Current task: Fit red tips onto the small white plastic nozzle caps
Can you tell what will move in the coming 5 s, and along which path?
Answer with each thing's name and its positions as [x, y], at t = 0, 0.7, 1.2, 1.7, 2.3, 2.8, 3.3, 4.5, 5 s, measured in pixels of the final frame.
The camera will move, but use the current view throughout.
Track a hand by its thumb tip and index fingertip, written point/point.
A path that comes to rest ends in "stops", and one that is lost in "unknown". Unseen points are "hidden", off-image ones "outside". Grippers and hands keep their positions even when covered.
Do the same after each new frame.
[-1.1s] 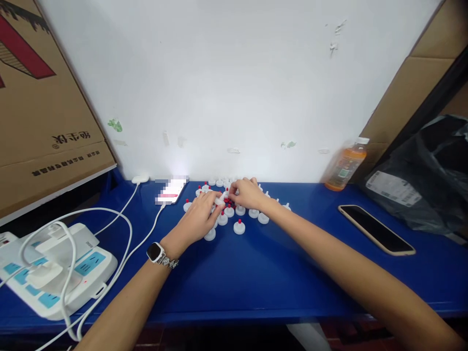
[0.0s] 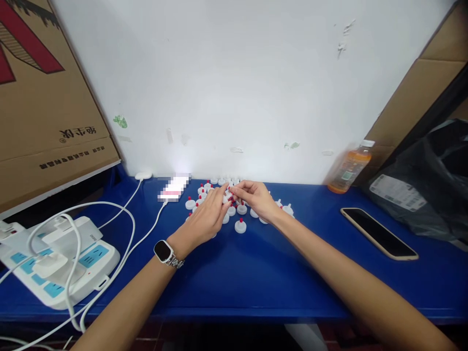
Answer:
white nozzle cap: [227, 196] [221, 183] hidden hidden hidden hidden hidden hidden hidden
white nozzle cap: hidden hidden [214, 180] [213, 189] [220, 196] [221, 197] [221, 198] hidden hidden
left hand: [229, 205]/[230, 185] [210, 193]/[210, 189] [208, 194]/[211, 191] [216, 194]/[211, 178] [223, 201]/[224, 194] [226, 202]/[226, 195] [228, 203]/[231, 192] [218, 198]/[219, 191] [218, 195]/[217, 186]
right hand: [231, 189]/[233, 195] [224, 179]/[222, 180] [214, 176]/[216, 174] [214, 179]/[216, 185] [232, 200]/[233, 201] [227, 184]/[228, 186] [225, 192]/[233, 196] [218, 179]/[219, 180] [222, 176]/[223, 178]

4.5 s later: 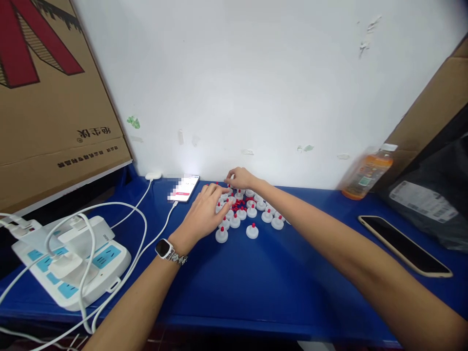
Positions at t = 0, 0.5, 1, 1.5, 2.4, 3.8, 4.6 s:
white nozzle cap: hidden [230, 181] [233, 200] [234, 203] [243, 202] [229, 191] [234, 185]
left hand: [232, 201]/[231, 194] [231, 198]/[230, 188] [235, 203]/[234, 197] [239, 208]/[237, 202] [246, 210]/[242, 210] [238, 208]/[237, 206] [237, 203]/[234, 186]
right hand: [228, 181]/[228, 182] [233, 178]/[234, 180] [246, 210]/[246, 211] [240, 209]/[244, 208] [245, 195]/[250, 199] [230, 182]/[228, 183] [238, 183]/[238, 188]

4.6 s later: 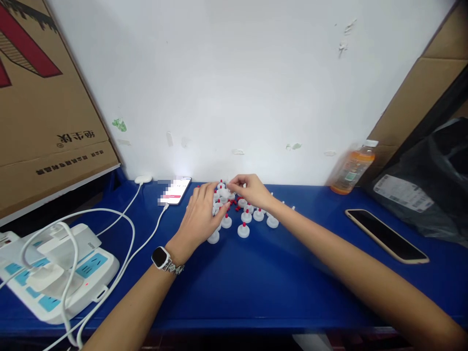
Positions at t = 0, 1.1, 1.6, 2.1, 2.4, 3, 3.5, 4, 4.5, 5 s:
white nozzle cap: [226, 193] [227, 204] [228, 203] [232, 206] [229, 200] [220, 185] [220, 186] hidden hidden hidden
left hand: [227, 203]/[223, 187] [232, 210]/[232, 201] [233, 209]/[234, 196] [237, 212]/[239, 200] [235, 207]/[235, 189] [226, 206]/[227, 202] [227, 207]/[228, 205] [227, 209]/[228, 207] [226, 208]/[228, 208] [222, 203]/[222, 203]
right hand: [227, 184]/[229, 188] [231, 194]/[234, 198] [235, 194]/[238, 197] [235, 197]/[245, 202] [232, 191]/[241, 196] [225, 181]/[223, 180] [225, 174]/[223, 175] [218, 174]/[217, 175] [225, 170]/[224, 172] [230, 173]/[229, 174]

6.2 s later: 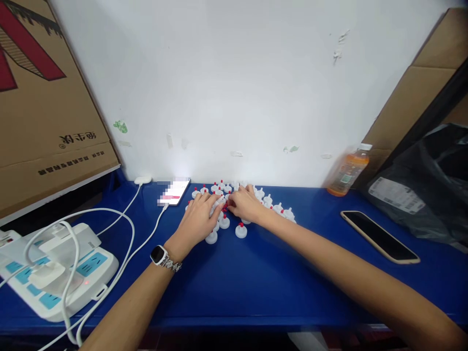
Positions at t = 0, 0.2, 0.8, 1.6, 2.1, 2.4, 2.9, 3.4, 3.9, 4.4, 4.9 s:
white nozzle cap: [219, 202] [219, 201] [223, 200] [234, 209] [236, 212] [243, 221] stops
white nozzle cap: hidden hidden hidden hidden hidden hidden [228, 186] [219, 202] [219, 204] [222, 205] [225, 203]
small red tip: hidden hidden [231, 194] [238, 202] [238, 205] [243, 217] stops
left hand: [222, 205]/[223, 198] [223, 205]/[223, 198] [226, 205]/[227, 200] [237, 214]/[236, 193] [222, 201]/[222, 187] [215, 202]/[222, 197] [215, 201]/[219, 196] [222, 203]/[223, 202] [224, 208]/[225, 201] [228, 208]/[231, 202] [229, 210]/[232, 200]
right hand: [230, 206]/[232, 208] [230, 207]/[232, 207] [230, 193]/[231, 196] [233, 197]/[242, 204] [237, 206]/[241, 208] [238, 212]/[242, 212] [229, 180]/[229, 182] [231, 204]/[233, 205] [233, 208]/[236, 209] [239, 199]/[244, 201] [237, 198]/[235, 198]

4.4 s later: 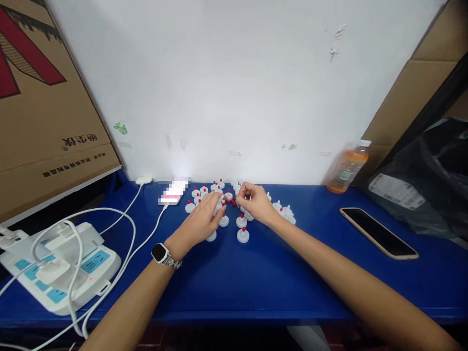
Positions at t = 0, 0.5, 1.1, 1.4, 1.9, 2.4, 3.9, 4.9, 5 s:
white nozzle cap: [219, 204] [223, 201] [226, 207] [226, 206] [238, 215] stops
white nozzle cap: hidden hidden hidden hidden hidden [237, 188] [221, 200] [227, 209] [228, 207]
small red tip: [236, 198] [232, 196] [229, 201] [231, 201] [238, 209] [240, 207] [240, 207] hidden hidden
left hand: [226, 207]/[229, 201] [227, 209]/[230, 199] [232, 214]/[232, 186] [234, 213]/[230, 184] [221, 203]/[224, 194] [221, 204]/[227, 198] [225, 206]/[225, 195] [233, 213]/[233, 197] [234, 213]/[232, 193]
right hand: [237, 198]/[242, 199] [234, 197]/[232, 197] [229, 201]/[234, 206] [233, 198]/[237, 203] [239, 209]/[239, 212] [236, 183]/[236, 185] [232, 195]/[233, 195] [229, 200]/[239, 203] [231, 199]/[239, 201]

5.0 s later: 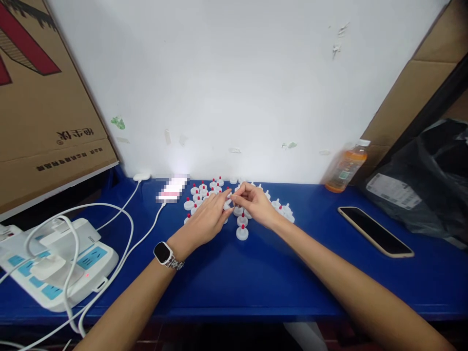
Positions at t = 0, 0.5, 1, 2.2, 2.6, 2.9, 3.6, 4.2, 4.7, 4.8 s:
white nozzle cap: [227, 204] [229, 213] [234, 211] [234, 211] [234, 211] [234, 211] hidden hidden hidden hidden
white nozzle cap: hidden hidden [236, 177] [212, 199] [219, 201] [222, 205] stops
left hand: [233, 210]/[232, 190] [225, 213]/[224, 214] [227, 207]/[227, 211] [219, 200]/[219, 198] [230, 204]/[226, 206] [227, 212]/[227, 211] [229, 207]/[226, 204] [227, 206]/[223, 198] [230, 205]/[227, 195] [231, 205]/[228, 191]
right hand: [230, 195]/[239, 198] [234, 207]/[236, 210] [234, 177]/[235, 174] [225, 200]/[225, 203] [231, 188]/[230, 189] [227, 195]/[230, 197] [222, 199]/[229, 204] [222, 197]/[228, 204] [224, 196]/[234, 206] [224, 196]/[233, 206]

